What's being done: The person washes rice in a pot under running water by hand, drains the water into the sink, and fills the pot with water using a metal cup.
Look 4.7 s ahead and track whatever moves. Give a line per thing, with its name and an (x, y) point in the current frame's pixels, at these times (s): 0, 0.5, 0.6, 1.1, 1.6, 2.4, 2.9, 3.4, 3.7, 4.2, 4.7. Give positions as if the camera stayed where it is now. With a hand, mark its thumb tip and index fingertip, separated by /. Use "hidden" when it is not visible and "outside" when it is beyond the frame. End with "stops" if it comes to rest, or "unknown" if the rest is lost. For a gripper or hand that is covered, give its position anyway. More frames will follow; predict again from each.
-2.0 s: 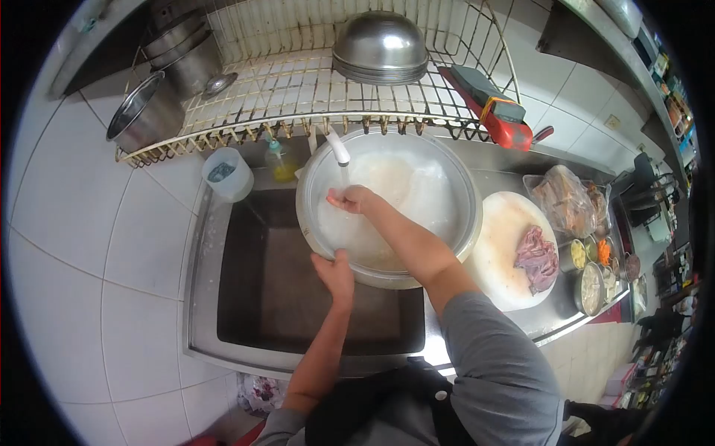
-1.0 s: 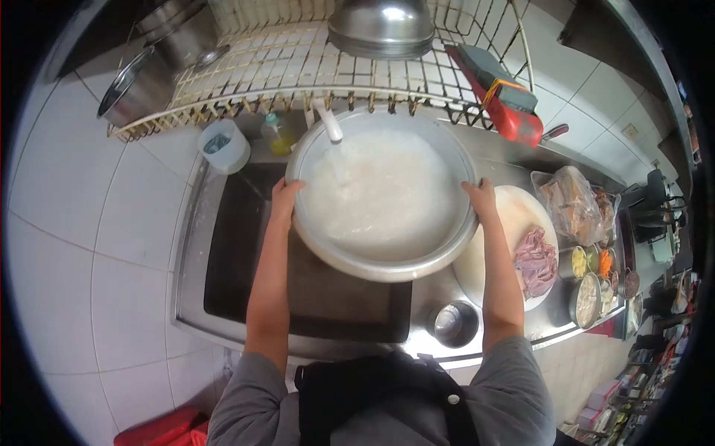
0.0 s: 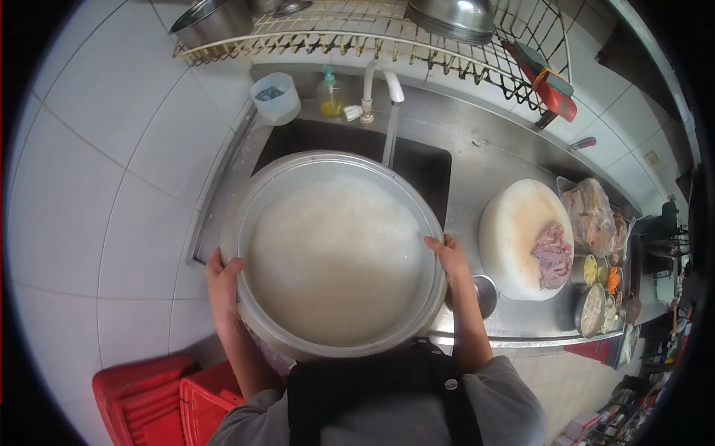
large metal rice pot: (334, 255) (325, 270) (325, 269) (320, 269) (319, 267) (328, 260) (332, 256) (333, 256) (338, 254) (343, 251) (347, 247)
left hand: (238, 258)/(235, 240) (232, 278)/(224, 257) (229, 277)/(218, 258) (232, 280)/(224, 259) (236, 277)/(230, 256) (243, 265)/(240, 256) (252, 256)/(245, 249) (260, 249)/(247, 251) (267, 244)/(253, 249) (277, 235)/(262, 241) (287, 229)/(269, 232)
right hand: (430, 235)/(431, 233) (419, 244)/(418, 240) (419, 243)/(418, 239) (420, 242)/(416, 240) (419, 242)/(416, 238) (425, 243)/(422, 240) (427, 243)/(422, 244) (430, 232)/(419, 241) (438, 230)/(426, 243) (435, 231)/(429, 246) (435, 231)/(423, 245)

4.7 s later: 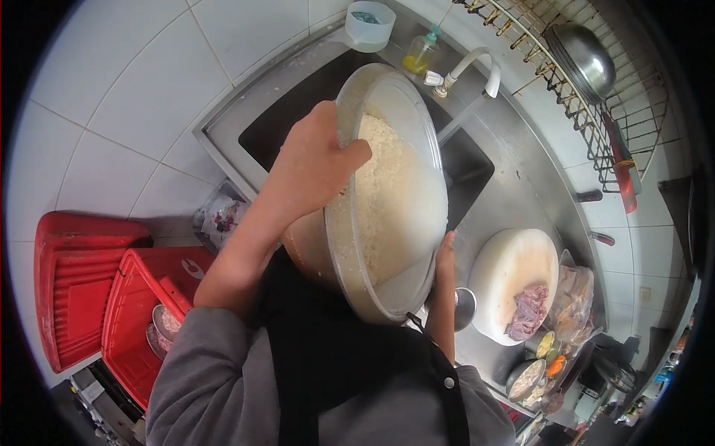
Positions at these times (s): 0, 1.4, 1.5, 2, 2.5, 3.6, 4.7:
large metal rice pot: (377, 195) (393, 183) (410, 176) (461, 148) (465, 140) (465, 166) (466, 168)
left hand: (359, 141)/(331, 134) (326, 146)/(319, 136) (341, 149)/(331, 139) (407, 126)/(393, 122) (415, 108)/(404, 112) unknown
right hand: (452, 228)/(431, 233) (483, 207)/(483, 219) (501, 198)/(501, 209) (535, 175)/(534, 188) (539, 148)/(555, 139) (537, 153)/(547, 158) (536, 152)/(546, 160)

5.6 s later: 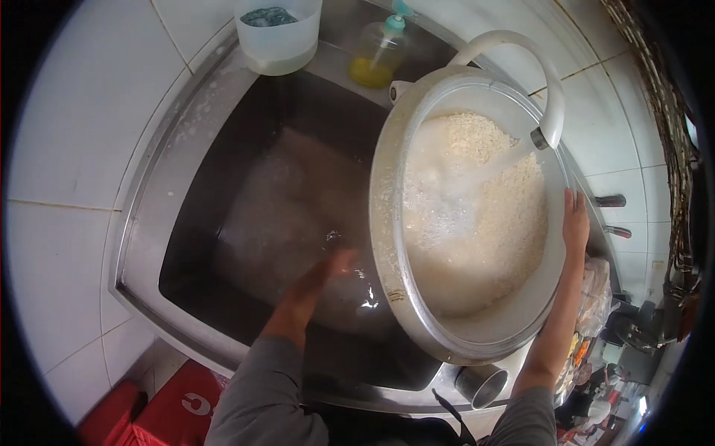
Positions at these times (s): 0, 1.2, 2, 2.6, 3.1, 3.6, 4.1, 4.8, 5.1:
large metal rice pot: (471, 215) (470, 216) (472, 210) (512, 242) (505, 239) (524, 255) (520, 251) (519, 239) (521, 242)
right hand: (570, 188)/(575, 188) (569, 188)/(577, 187) (576, 192)/(580, 194) (491, 152)/(485, 151) (469, 194)/(442, 196) (433, 187)/(436, 170) (492, 288)/(485, 257) (445, 143)/(439, 138) (445, 274)/(446, 251)

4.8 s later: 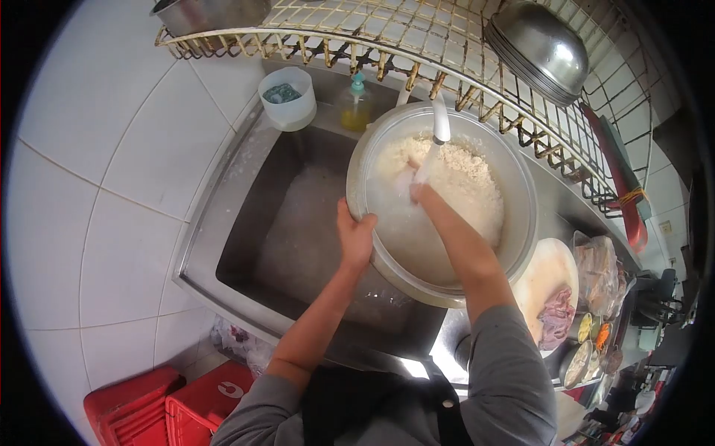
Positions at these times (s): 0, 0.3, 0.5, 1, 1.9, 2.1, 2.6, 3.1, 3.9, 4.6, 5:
right hand: (408, 160)/(407, 157) (418, 249)/(422, 236) (465, 249)/(473, 218) (403, 166)/(409, 152) (429, 170)/(433, 169) (403, 175)/(405, 177) (448, 255)/(452, 243) (408, 182)/(412, 179) (449, 192)/(452, 189) (458, 276)/(445, 254) (439, 177)/(446, 176)

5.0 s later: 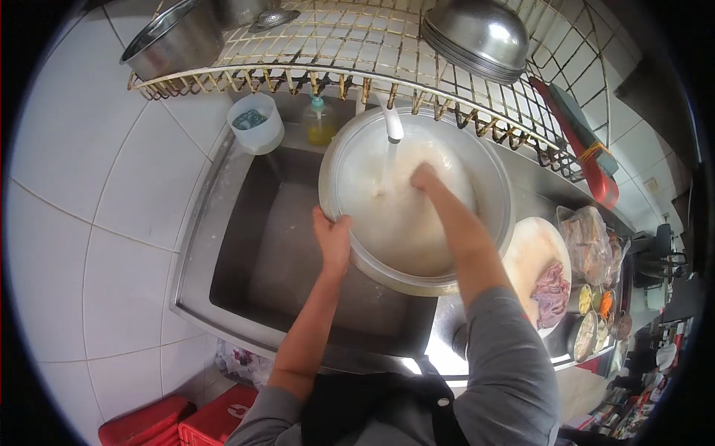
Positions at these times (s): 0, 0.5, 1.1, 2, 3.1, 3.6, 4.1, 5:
large metal rice pot: (417, 200) (419, 202) (420, 203) (419, 204) (417, 201) (407, 213) (339, 300) (271, 371)
metal cup: (460, 340) (460, 340) (460, 340) (504, 305) (528, 184) (528, 193) (479, 242) (414, 249)
left hand: (346, 216)/(336, 201) (347, 216)/(334, 201) (347, 216)/(334, 199) (347, 216)/(334, 202) (352, 152)/(344, 144) (331, 181)/(326, 167) (244, 302)/(239, 283) (192, 417)/(177, 398)
right hand: (410, 177)/(417, 175) (415, 254)/(396, 241) (466, 222)/(462, 215) (511, 319)/(498, 326) (519, 208)/(525, 198) (521, 202)/(518, 200) (472, 257)/(463, 257) (402, 265)/(378, 258)

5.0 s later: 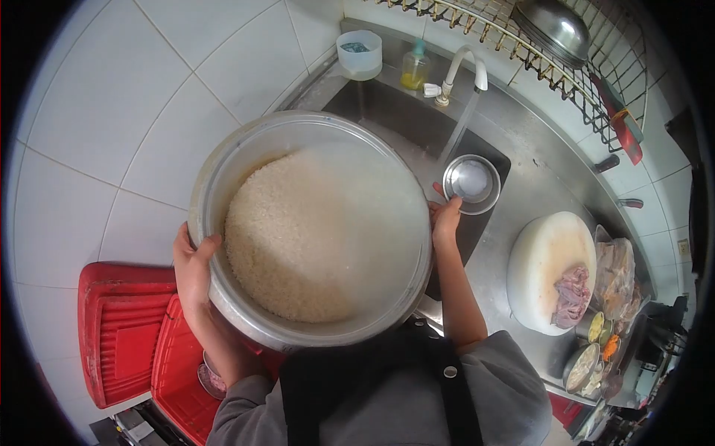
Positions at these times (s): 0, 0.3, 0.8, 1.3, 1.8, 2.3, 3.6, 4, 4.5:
large metal rice pot: (312, 230) (313, 231) (315, 234) (316, 231) (322, 228) (325, 227) (338, 221) (339, 220) (348, 215)
metal cup: (470, 184) (464, 181) (468, 181) (472, 189) (473, 193) (474, 197) (474, 205) (474, 208) (471, 195)
left hand: (214, 233)/(208, 215) (217, 233)/(211, 214) (222, 232)/(215, 212) (227, 226)/(220, 208) (235, 217)/(229, 201) (243, 207)/(238, 191) (276, 183)/(270, 167) (283, 181)/(276, 166) (287, 174)/(282, 159)
right hand: (456, 194)/(437, 183) (449, 194)/(432, 197) (459, 190)/(438, 189) (450, 194)/(429, 192) (459, 197)/(447, 194) (462, 201)/(435, 197) (464, 209)/(442, 205) (461, 210)/(444, 208) (459, 203)/(446, 204)

